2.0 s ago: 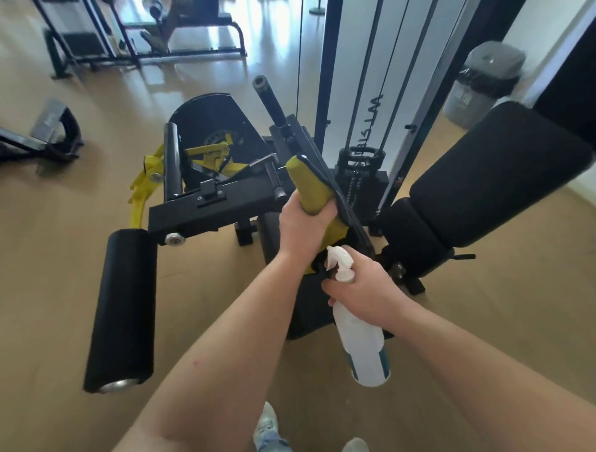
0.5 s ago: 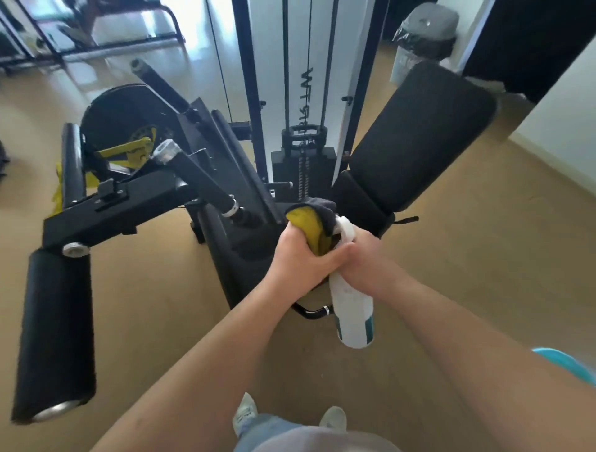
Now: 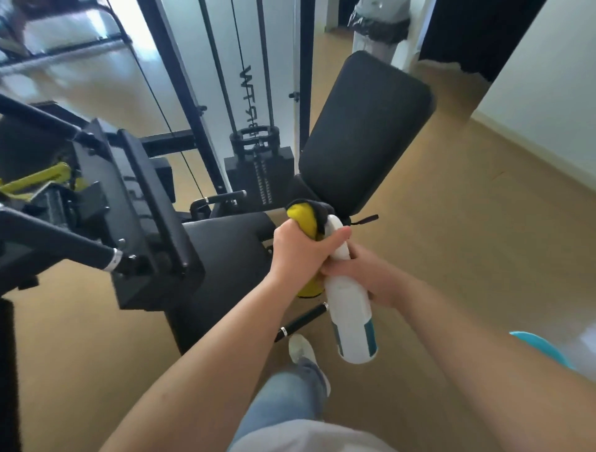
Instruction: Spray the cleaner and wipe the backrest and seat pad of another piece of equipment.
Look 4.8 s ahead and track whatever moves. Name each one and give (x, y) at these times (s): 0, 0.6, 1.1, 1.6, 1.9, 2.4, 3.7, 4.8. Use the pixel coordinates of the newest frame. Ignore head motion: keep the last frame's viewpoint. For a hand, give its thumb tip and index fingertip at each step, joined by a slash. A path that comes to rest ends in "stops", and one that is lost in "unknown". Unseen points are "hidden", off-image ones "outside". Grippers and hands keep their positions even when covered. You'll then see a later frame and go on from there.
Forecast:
yellow and gray cleaning cloth: (306, 222) (290, 163) (223, 148) (153, 144) (107, 153) (44, 106) (46, 111) (54, 112)
white spray bottle: (348, 300) (332, 192) (270, 139) (191, 121) (162, 132) (154, 123) (176, 130) (183, 134)
left hand: (348, 227)/(320, 231) (302, 161)/(297, 153) (215, 153)/(219, 156) (111, 113)/(102, 121) (45, 137)/(31, 138) outside (21, 80)/(9, 98) (28, 86)/(15, 111)
right hand: (312, 262)/(311, 246) (304, 168)/(302, 161) (239, 136)/(223, 121) (148, 115)/(115, 95) (109, 123)/(99, 118) (104, 117)/(92, 108) (137, 130)/(115, 118) (146, 132)/(118, 114)

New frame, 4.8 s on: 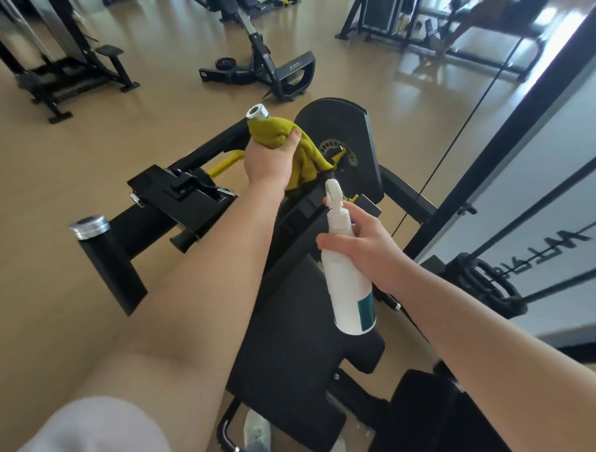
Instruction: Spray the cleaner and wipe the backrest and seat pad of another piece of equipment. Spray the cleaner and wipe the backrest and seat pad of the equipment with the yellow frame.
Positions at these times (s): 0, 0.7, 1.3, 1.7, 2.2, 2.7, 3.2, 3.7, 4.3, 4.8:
yellow and gray cleaning cloth: (296, 152) (312, 239) (323, 353) outside outside hidden hidden hidden hidden hidden
white spray bottle: (346, 271) (362, 336) (368, 411) outside outside hidden hidden hidden hidden hidden
left hand: (297, 126)/(278, 132) (282, 256)/(293, 219) (295, 341)/(303, 326) (356, 451)/(389, 426) outside unknown
right hand: (317, 238)/(324, 199) (322, 296)/(333, 250) (336, 356)/(357, 307) outside outside unknown

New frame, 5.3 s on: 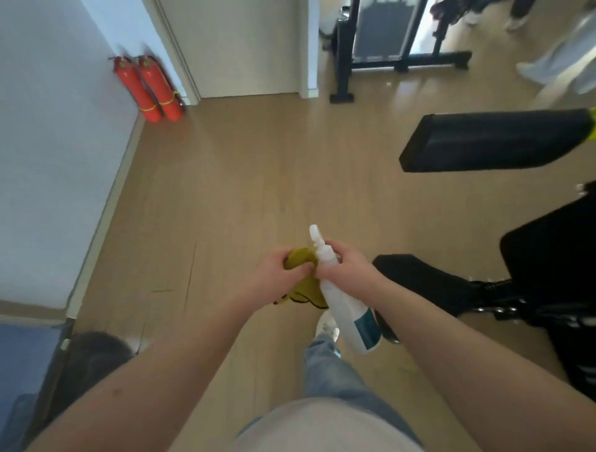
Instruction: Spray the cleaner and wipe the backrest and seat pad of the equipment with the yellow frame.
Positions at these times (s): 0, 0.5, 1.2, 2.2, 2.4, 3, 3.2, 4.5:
yellow and gray cleaning cloth: (304, 278) (437, 208) (510, 225) (516, 211) (516, 221) outside outside outside
white spray bottle: (346, 300) (452, 254) (505, 252) (484, 295) (481, 300) (491, 296) (509, 294) (503, 321)
left hand: (314, 264)/(309, 268) (434, 207)/(450, 202) (523, 217)/(535, 220) (529, 202)/(547, 193) (528, 209)/(550, 198) outside outside outside
right hand: (313, 268)/(313, 242) (444, 214)/(459, 200) (529, 223)/(544, 228) (531, 256)/(533, 272) (510, 253)/(521, 268) (527, 257)/(537, 267) (548, 255)/(557, 264) (542, 291)/(554, 302)

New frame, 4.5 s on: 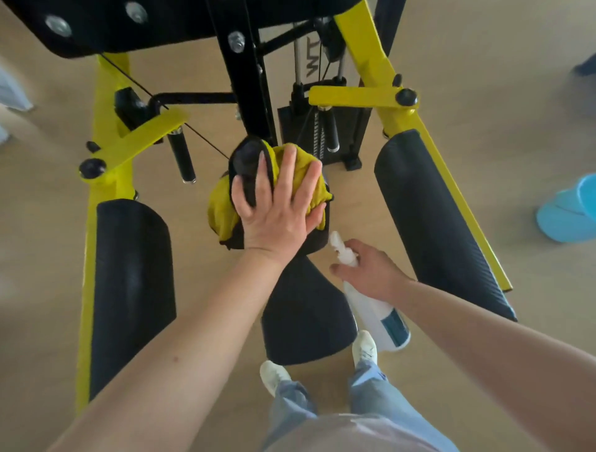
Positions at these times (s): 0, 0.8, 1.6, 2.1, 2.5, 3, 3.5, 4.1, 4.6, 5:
yellow and gray cleaning cloth: (268, 189) (275, 218) (279, 220) (276, 259) (289, 256) (276, 247) (262, 242) (256, 250) (290, 262) (310, 229)
white spray bottle: (372, 303) (382, 310) (373, 325) (373, 337) (378, 336) (375, 338) (363, 351) (351, 326) (359, 327) (376, 326)
left hand: (320, 197)/(307, 158) (320, 230)/(328, 200) (322, 233)/(325, 204) (287, 271)/(311, 250) (322, 259)/(331, 233) (290, 260)/(310, 237) (288, 250)/(253, 233) (273, 240)/(222, 233) (273, 254)/(284, 246) (291, 222)/(303, 206)
right hand: (330, 262)/(337, 250) (348, 266)/(355, 257) (335, 286)/(342, 272) (334, 302)/(339, 289) (341, 307)/(341, 290) (335, 307)/(335, 287) (320, 321)/(321, 300) (312, 298)/(313, 278) (324, 294)/(327, 276) (340, 289)/(344, 266)

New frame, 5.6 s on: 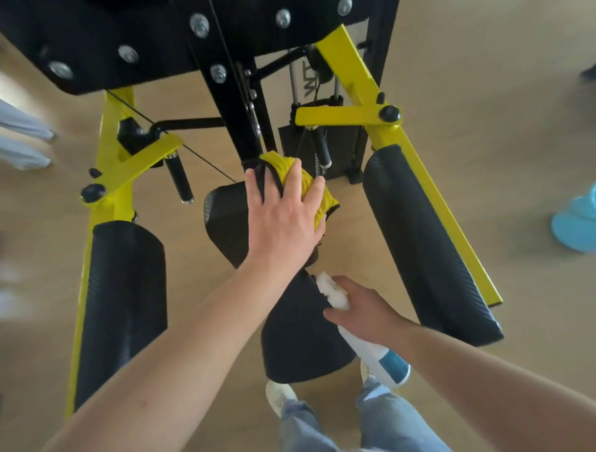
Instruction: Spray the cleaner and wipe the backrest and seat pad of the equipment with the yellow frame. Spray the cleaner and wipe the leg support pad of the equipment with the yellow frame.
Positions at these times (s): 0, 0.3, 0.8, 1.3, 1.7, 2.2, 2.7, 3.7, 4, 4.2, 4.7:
yellow and gray cleaning cloth: (293, 185) (274, 196) (319, 195) (246, 265) (161, 302) (182, 333) outside outside (148, 438) (150, 420) (148, 393)
white spray bottle: (365, 341) (363, 349) (367, 341) (333, 330) (244, 355) (269, 337) (254, 375) (266, 375) (254, 354) (262, 347) (231, 338)
left hand: (319, 214)/(312, 176) (293, 219)/(268, 173) (331, 225)/(314, 208) (259, 272)/(237, 254) (177, 317)/(147, 282) (204, 328)/(182, 341) (176, 447)/outside outside (182, 429)/(131, 445) (181, 412)/(132, 426) (179, 388)/(132, 396)
right hand: (324, 306)/(326, 276) (321, 317)/(322, 288) (325, 300)/(331, 272) (290, 298)/(290, 272) (196, 329)/(190, 321) (223, 336)/(210, 334) (186, 405)/(169, 386) (205, 398)/(210, 394) (188, 372)/(187, 367) (193, 362)/(190, 350) (168, 339)/(170, 338)

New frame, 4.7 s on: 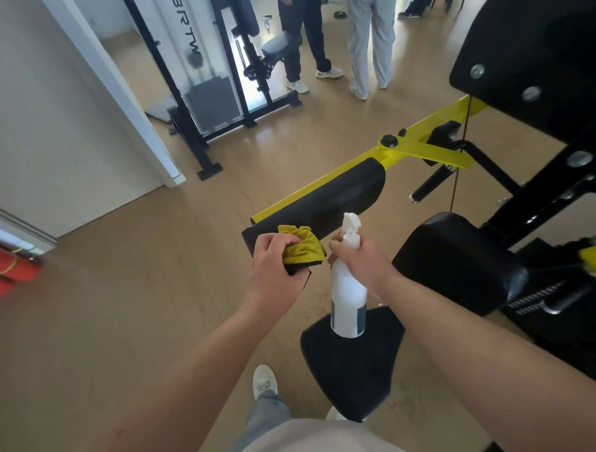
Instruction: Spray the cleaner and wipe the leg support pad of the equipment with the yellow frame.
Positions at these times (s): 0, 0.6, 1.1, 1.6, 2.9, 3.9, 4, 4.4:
yellow and gray cleaning cloth: (302, 247) (311, 242) (299, 214) (359, 177) (271, 247) (380, 170) (384, 172) (335, 208)
white spray bottle: (348, 285) (358, 290) (356, 291) (369, 287) (334, 289) (371, 291) (371, 292) (368, 285)
left hand: (310, 265)/(297, 239) (320, 259)/(307, 233) (317, 237)/(292, 200) (368, 201)/(374, 184) (273, 273)/(272, 263) (381, 192)/(391, 178) (384, 195)/(395, 180) (318, 247)/(325, 236)
right hand: (331, 242)/(331, 242) (349, 234)/(356, 236) (336, 245)/(340, 250) (357, 242)/(362, 245) (317, 244)/(324, 235) (368, 245)/(385, 236) (369, 246)/(385, 238) (368, 241)/(384, 234)

